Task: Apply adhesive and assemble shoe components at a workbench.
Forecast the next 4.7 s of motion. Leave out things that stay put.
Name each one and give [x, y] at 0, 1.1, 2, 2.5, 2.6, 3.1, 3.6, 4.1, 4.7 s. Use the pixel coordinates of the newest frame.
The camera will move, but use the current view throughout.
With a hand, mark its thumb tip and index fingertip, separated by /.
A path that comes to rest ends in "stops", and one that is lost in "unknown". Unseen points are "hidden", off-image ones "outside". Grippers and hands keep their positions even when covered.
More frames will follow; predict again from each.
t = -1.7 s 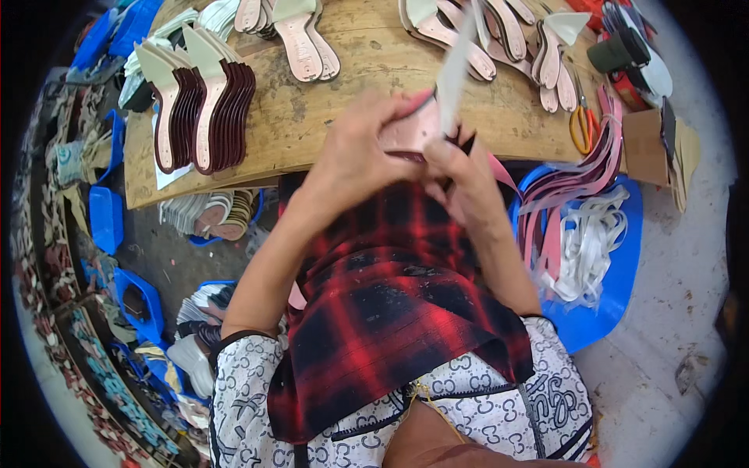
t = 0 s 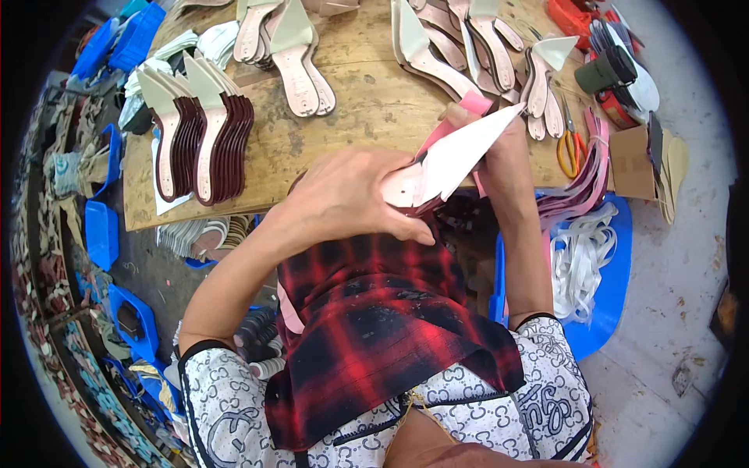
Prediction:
maroon-edged insole: [435, 173] [362, 196] [381, 263] [377, 258] [382, 259] [377, 267] [343, 190] [339, 120] [314, 124]
pink and maroon binding strip: [470, 108] [397, 134] [446, 137] stops
left hand: [431, 241]/[416, 170] [351, 262]/[368, 171] [374, 247]/[388, 242] [369, 230]/[380, 234] [373, 228]/[379, 235] [365, 249]/[364, 241] [310, 149]/[330, 162] [312, 103]/[336, 105] [281, 111]/[323, 100]
right hand: [456, 111]/[455, 125] [389, 146]/[374, 155] [389, 203]/[369, 211] [387, 193]/[358, 201] [386, 197]/[356, 202] [372, 213]/[346, 216] [368, 175]/[368, 193] [370, 204]/[378, 202] [345, 223]/[344, 238]

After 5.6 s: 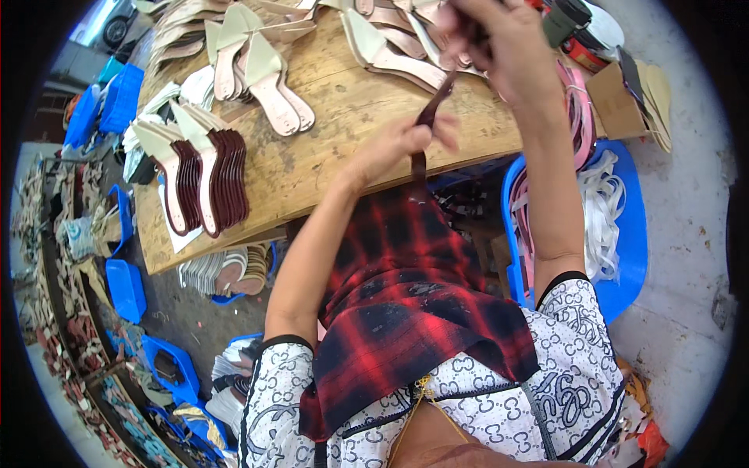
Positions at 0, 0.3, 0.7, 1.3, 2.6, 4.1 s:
pink and maroon binding strip: [433, 108] [611, 87] [531, 201] hidden [565, 108] [565, 108]
black thread snips: hidden hidden hidden [464, 116] [485, 102] [497, 109]
small stack of pink and cream insoles: [392, 58] [392, 58] [392, 58] [329, 95] [329, 86] [330, 88]
pink insole with cream toe: hidden hidden [446, 26] [446, 26] [446, 26] [376, 131]
left hand: [448, 142]/[452, 129] [459, 266]/[464, 260] [416, 81]/[393, 64] [314, 66]/[300, 45] [369, 137]/[358, 109] [345, 125]/[366, 113]
right hand: outside [633, 61]/[624, 54] [548, 134]/[537, 138] [460, 117]/[462, 109] [473, 101]/[485, 82] [394, 152]/[402, 120]

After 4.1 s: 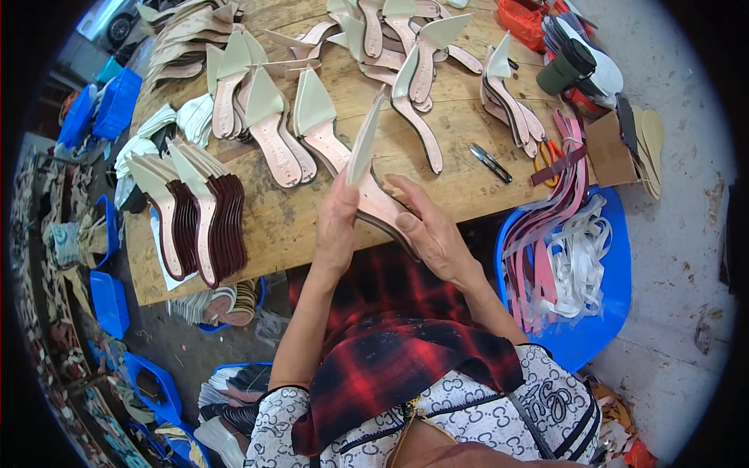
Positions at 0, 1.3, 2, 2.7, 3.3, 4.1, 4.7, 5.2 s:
pink insole with cream toe: [369, 187] [372, 270] [322, 268] [308, 147] stops
pink insole with cream toe: [377, 208] [397, 298] [472, 262] [364, 146] stops
few pink and cream insoles: [228, 88] [228, 88] [228, 88] [233, 81] [197, 52] [346, 184] [275, 123] [289, 142]
pair of pink and cream insoles: hidden hidden hidden hidden [220, 65] [360, 190] [446, 157] [377, 276]
left hand: [343, 192]/[361, 172] [384, 262]/[396, 261] [313, 232]/[316, 215] [242, 94]/[224, 120] [205, 46]/[200, 59] [361, 232]/[349, 206] [303, 167]/[282, 158] [378, 245]/[368, 221]
right hand: [391, 221]/[398, 184] [414, 309]/[408, 303] [533, 178]/[519, 194] [421, 170]/[413, 168] [413, 174]/[404, 174] [368, 199]/[360, 139] [445, 204]/[446, 165] [408, 262]/[400, 246]

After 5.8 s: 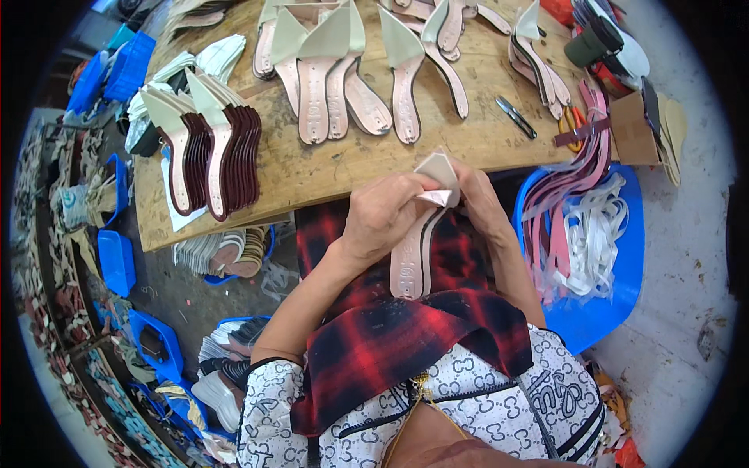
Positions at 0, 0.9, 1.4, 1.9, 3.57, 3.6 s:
pair of pink and cream insoles: [417, 228] [360, 74] stops
stack of pink and cream insoles: [267, 41] [267, 41] [248, 19] [389, 113] [364, 234] [364, 233]
few pink and cream insoles: hidden hidden [252, 14] [379, 108] [394, 74] [382, 72]
left hand: [419, 200]/[427, 193] outside [245, 16]/[224, 29] [361, 110]/[378, 97] [315, 171]/[343, 173] [311, 171]/[341, 174]
right hand: [457, 164]/[427, 180] [480, 15]/[469, 11] [495, 103]/[480, 108] [461, 54]/[456, 39] [440, 5]/[432, 3] [415, 21]/[409, 15]

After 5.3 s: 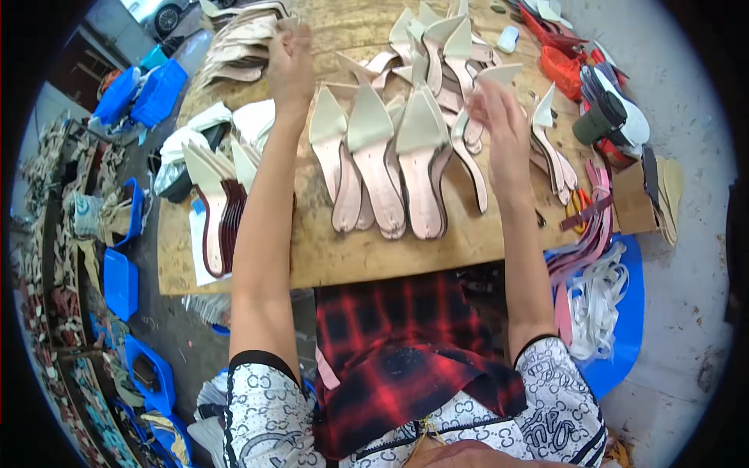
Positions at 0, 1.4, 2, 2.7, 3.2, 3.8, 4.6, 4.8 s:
pink insole with cream toe: hidden [331, 70] [334, 52] [309, 255] [392, 249] [211, 275] [327, 254] [315, 231]
pink insole with cream toe: [372, 67] [346, 56] [401, 56] [369, 228] [424, 254] [520, 223] [433, 148] [433, 148]
pink insole with printed underside: hidden hidden hidden hidden [355, 222] [355, 222] [349, 185] [380, 135]
left hand: [327, 37]/[311, 38] [319, 62]/[307, 61] outside [285, 174]/[286, 143] [358, 215]/[343, 191] [247, 318]/[258, 327] [327, 265]/[332, 251] [322, 239]/[315, 219]
right hand: [492, 99]/[478, 89] [487, 219]/[475, 222] [470, 148]/[499, 94] [405, 188]/[443, 137] [424, 266]/[407, 243] [514, 252]/[510, 240] [370, 195]/[373, 167] [384, 176]/[390, 150]

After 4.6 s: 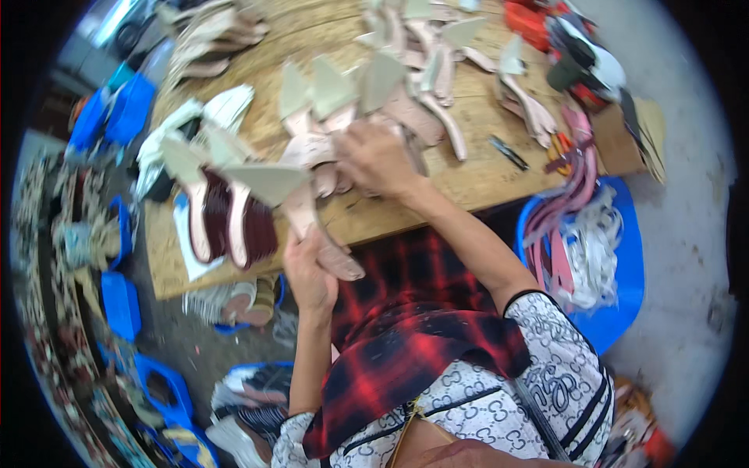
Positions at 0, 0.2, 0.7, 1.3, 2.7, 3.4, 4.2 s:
pink insole with cream toe: [302, 213] [289, 190] [320, 115] [305, 87] [305, 87] [305, 87] hidden
pink insole with printed underside: [318, 150] [342, 96] [332, 101] stops
pink insole with cream toe: [448, 53] [448, 53] [448, 53] [457, 59] [441, 187] [298, 135] [288, 112]
pink insole with cream toe: [433, 105] [433, 105] [433, 105] [433, 105] [527, 144] [467, 96] [435, 114]
left hand: [309, 232]/[312, 219] [299, 206]/[290, 189] [385, 177]/[331, 140] [349, 139]/[308, 116] [468, 220]/[438, 151] [325, 136]/[282, 120] [334, 119]/[271, 108]
right hand: [343, 159]/[342, 131] [353, 136]/[356, 111] [422, 140]/[439, 115] [438, 69]/[451, 72] [529, 155]/[513, 130] [495, 119]/[500, 105] [500, 112]/[517, 96]

